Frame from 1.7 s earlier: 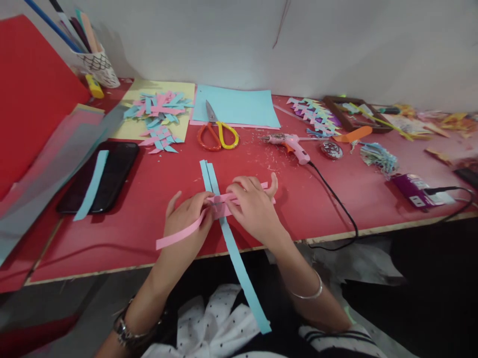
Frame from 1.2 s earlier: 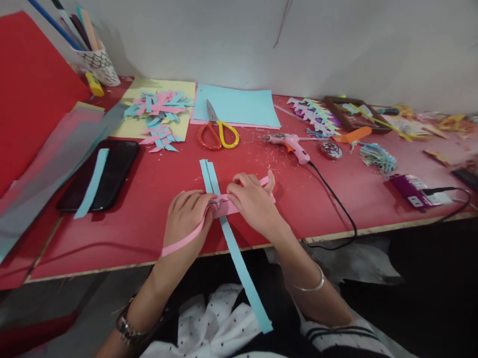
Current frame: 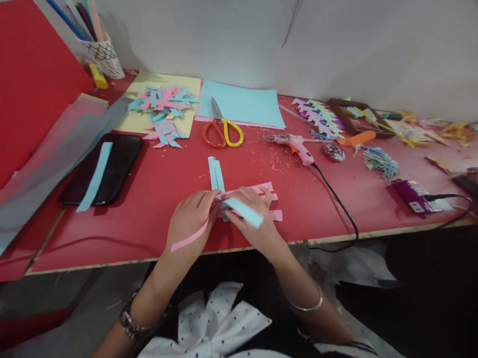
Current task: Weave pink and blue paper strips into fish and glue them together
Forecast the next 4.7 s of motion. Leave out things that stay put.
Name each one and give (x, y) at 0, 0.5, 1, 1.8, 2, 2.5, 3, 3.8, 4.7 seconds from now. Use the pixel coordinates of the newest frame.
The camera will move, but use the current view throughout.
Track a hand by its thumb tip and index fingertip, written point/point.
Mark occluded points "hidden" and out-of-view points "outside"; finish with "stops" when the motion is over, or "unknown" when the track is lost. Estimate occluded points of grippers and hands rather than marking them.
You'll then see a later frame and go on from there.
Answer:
woven pink and blue paper strips: (223, 201) (225, 203) (227, 202) (231, 204) (231, 204) (231, 205) (232, 206) (232, 207) (232, 201)
left hand: (214, 204)/(220, 196) (218, 207)/(219, 191) (224, 214)/(223, 195) (223, 215)/(229, 196) (224, 214)/(229, 197) (225, 213)/(230, 198) (225, 213)/(230, 199) (222, 212)/(224, 211) (221, 212)/(224, 216)
right hand: (227, 207)/(222, 205) (227, 221)/(223, 211) (255, 211)/(262, 194) (232, 220)/(232, 203) (231, 217)/(230, 195) (231, 212)/(232, 202) (230, 215)/(233, 205) (230, 215)/(229, 204) (232, 212)/(228, 204)

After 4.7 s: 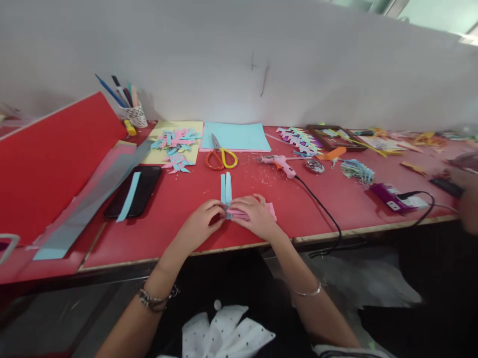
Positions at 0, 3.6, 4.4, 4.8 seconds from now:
long light blue paper strip: (131, 196) (131, 196) (131, 196) (164, 209)
left hand: (222, 218)/(224, 221) (164, 285)/(166, 291) (134, 219)/(138, 208) (169, 207)/(161, 220)
right hand: (230, 218)/(227, 212) (274, 220)/(269, 217) (275, 218)/(270, 219) (242, 209)/(238, 203)

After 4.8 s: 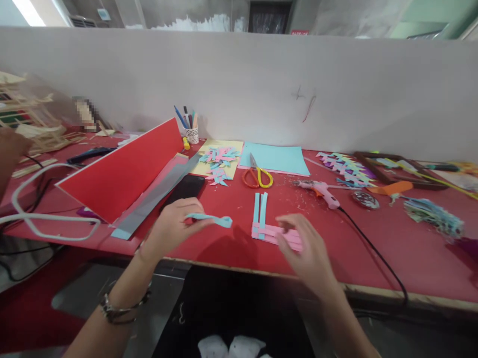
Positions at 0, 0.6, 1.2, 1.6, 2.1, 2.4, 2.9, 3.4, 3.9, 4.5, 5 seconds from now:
woven pink and blue paper strips: (263, 230) (263, 230) (267, 231) (260, 232) (250, 232) (249, 232) (250, 233) (250, 232) (253, 233) (256, 234) (257, 234)
long light blue paper strip: (210, 218) (263, 233) (322, 228) (323, 230) (298, 206) stops
left hand: (215, 216)/(204, 226) (270, 204)/(265, 217) (266, 239)/(272, 224) (250, 254)/(257, 232) (240, 274)/(247, 242) (244, 273)/(246, 243) (242, 277)/(246, 242) (242, 248)/(245, 227) (249, 261)/(252, 245) (255, 243)/(252, 237) (250, 241)/(252, 240)
right hand: (279, 233)/(275, 226) (268, 237)/(267, 213) (322, 216)/(321, 219) (310, 206)/(313, 212) (278, 228)/(271, 225) (264, 245)/(261, 242) (259, 243)/(254, 226) (251, 240)/(245, 223) (278, 242)/(273, 240) (286, 246)/(287, 231) (287, 238)/(281, 228)

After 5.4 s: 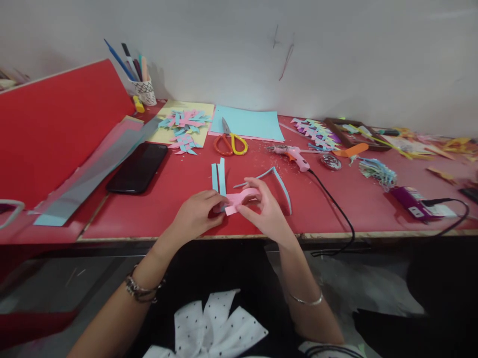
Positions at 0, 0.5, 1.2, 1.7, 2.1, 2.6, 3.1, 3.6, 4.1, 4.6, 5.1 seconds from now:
left hand: (221, 212)/(227, 207) (219, 213)/(227, 203) (221, 213)/(227, 202) (229, 214)/(226, 203) (223, 200)/(221, 207) (224, 199)/(222, 200) (223, 200)/(222, 199) (233, 201)/(222, 202) (223, 196)/(218, 200) (224, 197)/(219, 201) (224, 198)/(219, 204)
right hand: (237, 206)/(245, 181) (280, 187)/(262, 189) (256, 198)/(261, 186) (248, 193)/(249, 178) (232, 198)/(231, 178) (250, 200)/(247, 200) (243, 195)/(240, 188) (228, 194)/(227, 199) (243, 193)/(235, 192) (239, 203)/(239, 202) (247, 201)/(239, 197)

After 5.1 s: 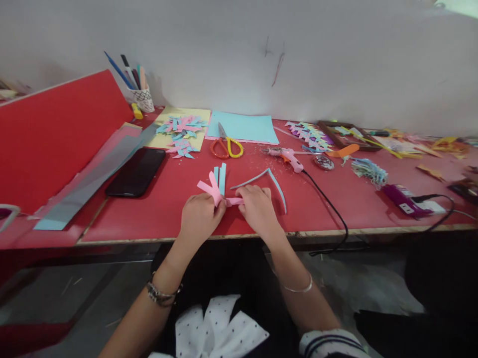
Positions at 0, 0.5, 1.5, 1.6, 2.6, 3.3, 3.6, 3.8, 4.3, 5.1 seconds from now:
right hand: (243, 201)/(235, 198) (242, 191)/(233, 194) (245, 197)/(242, 196) (246, 194)/(242, 192) (243, 195)/(239, 186) (237, 203)/(234, 212) (244, 205)/(242, 202) (246, 206)/(240, 202) (237, 188)/(226, 189) (267, 172)/(257, 174)

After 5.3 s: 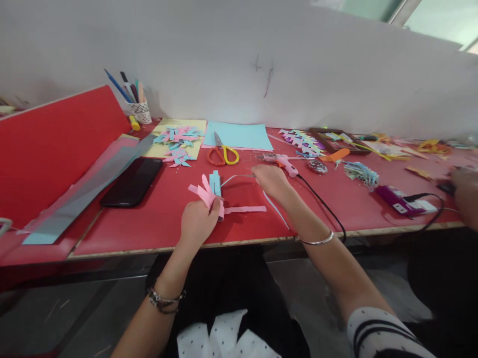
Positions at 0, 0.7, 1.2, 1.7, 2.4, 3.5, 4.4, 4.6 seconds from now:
woven pink and blue paper strips: (217, 201) (218, 202) (218, 202) (218, 202) (218, 203) (222, 207) (225, 209) (226, 210)
long light blue paper strip: (257, 179) (269, 154) (244, 207) (233, 233) (230, 236) (230, 240) (230, 246) (230, 246)
left hand: (214, 201)/(216, 204) (215, 200)/(218, 203) (215, 200)/(216, 203) (216, 200)/(218, 204) (217, 199)/(220, 203) (215, 216)/(220, 205) (217, 216)/(226, 203) (218, 216)/(226, 203)
right hand: (260, 177)/(253, 180) (268, 156)/(270, 155) (246, 205)/(238, 206) (231, 219)/(225, 220) (231, 226)/(226, 233) (238, 228)/(230, 228) (243, 219)/(238, 205) (243, 222)/(239, 205)

